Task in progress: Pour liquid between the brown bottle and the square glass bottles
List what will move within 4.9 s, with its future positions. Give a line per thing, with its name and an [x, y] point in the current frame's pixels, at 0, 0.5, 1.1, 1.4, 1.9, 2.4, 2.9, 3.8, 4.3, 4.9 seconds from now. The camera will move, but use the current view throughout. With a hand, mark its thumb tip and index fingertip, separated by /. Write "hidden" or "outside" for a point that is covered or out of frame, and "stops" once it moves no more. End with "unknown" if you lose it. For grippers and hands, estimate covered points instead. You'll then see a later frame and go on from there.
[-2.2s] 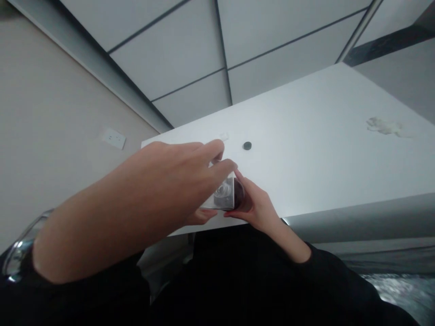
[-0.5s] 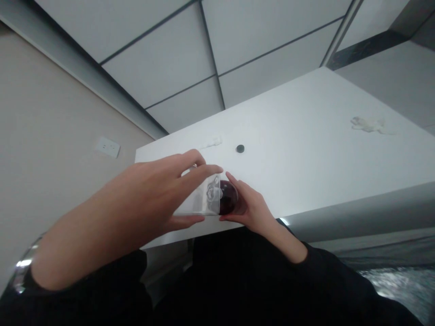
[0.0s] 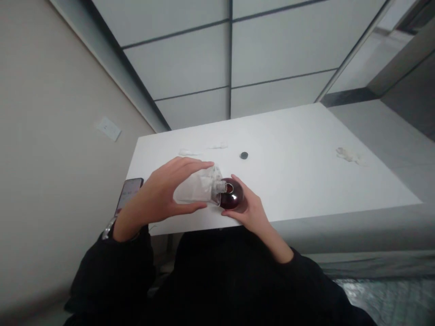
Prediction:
brown bottle: [231, 194] [229, 198] [226, 196] [226, 196] [230, 193] [218, 211] [214, 211] [231, 199] stops
square clear glass bottle: [198, 187] [185, 189] [183, 183] stops
square clear glass bottle: hidden [208, 179] [208, 179] [208, 179] [208, 179] [206, 180] [220, 179] [257, 186] [254, 186] [247, 185]
left hand: [208, 203]/[213, 168] [184, 201]/[178, 176] [185, 195]/[170, 170] [170, 194]/[154, 176] [241, 210]/[225, 184] [221, 222]/[207, 204] [218, 224]/[202, 203] [236, 217]/[220, 184] [237, 217]/[223, 182] [237, 217]/[223, 181]
right hand: [218, 215]/[229, 176] [221, 213]/[232, 180] [236, 221]/[246, 180] [316, 194]/[315, 216] [241, 173]/[237, 156] [212, 197]/[200, 165] [221, 191]/[222, 170] [262, 203]/[260, 161] [258, 202]/[248, 166] [256, 203]/[236, 162]

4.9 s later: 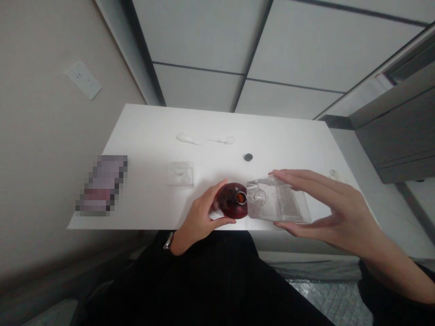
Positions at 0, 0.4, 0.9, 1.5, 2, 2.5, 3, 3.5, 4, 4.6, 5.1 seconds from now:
right hand: [274, 219]/[273, 172] [273, 218]/[268, 172] [275, 219]/[267, 171] [275, 214]/[266, 177] [277, 215]/[265, 178] [278, 214]/[264, 177] [276, 214]/[263, 176] [275, 214]/[263, 174] [277, 214]/[264, 174] [275, 213]/[262, 174] [274, 215]/[261, 176]

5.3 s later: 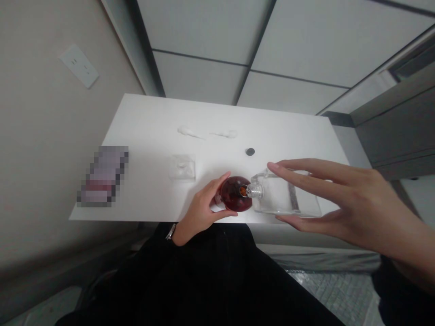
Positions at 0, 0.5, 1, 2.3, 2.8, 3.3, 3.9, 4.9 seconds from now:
right hand: [278, 205]/[267, 168] [278, 205]/[266, 169] [277, 207]/[264, 165] [278, 207]/[261, 164] [277, 207]/[261, 165] [278, 205]/[259, 168] [277, 209]/[274, 172] [281, 199]/[265, 142]

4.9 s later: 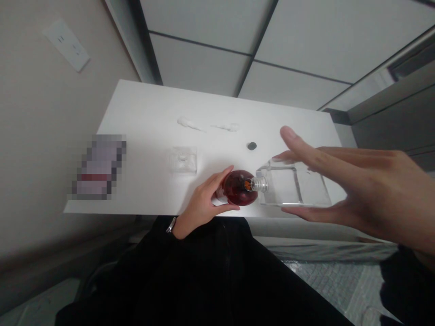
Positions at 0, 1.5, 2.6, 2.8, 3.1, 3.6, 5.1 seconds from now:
right hand: [289, 192]/[280, 131] [291, 191]/[257, 157] [287, 190]/[271, 176] [287, 193]/[269, 175] [285, 198]/[259, 172] [285, 196]/[262, 174] [271, 199]/[259, 174]

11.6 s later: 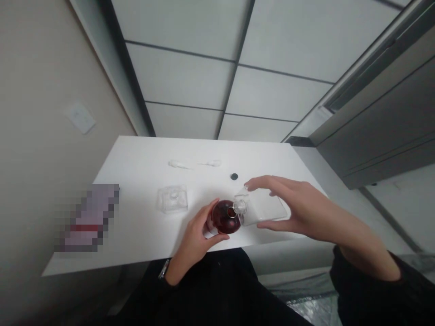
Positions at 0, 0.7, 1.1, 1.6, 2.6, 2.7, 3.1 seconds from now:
square clear glass bottle: [173, 199] [173, 199] [173, 199] [176, 199] [188, 185] stops
square clear glass bottle: [262, 206] [254, 207] [252, 207] [237, 190] [209, 184] stops
left hand: [230, 235]/[219, 200] [226, 230]/[212, 197] [229, 235]/[210, 197] [177, 203]/[173, 186] [188, 193]/[186, 177] [189, 193]/[185, 176] [190, 196]/[180, 175]
right hand: [256, 220]/[247, 192] [252, 215]/[261, 194] [252, 214]/[262, 195] [238, 199]/[240, 178] [211, 194]/[209, 173] [211, 194]/[209, 173] [214, 198]/[213, 170]

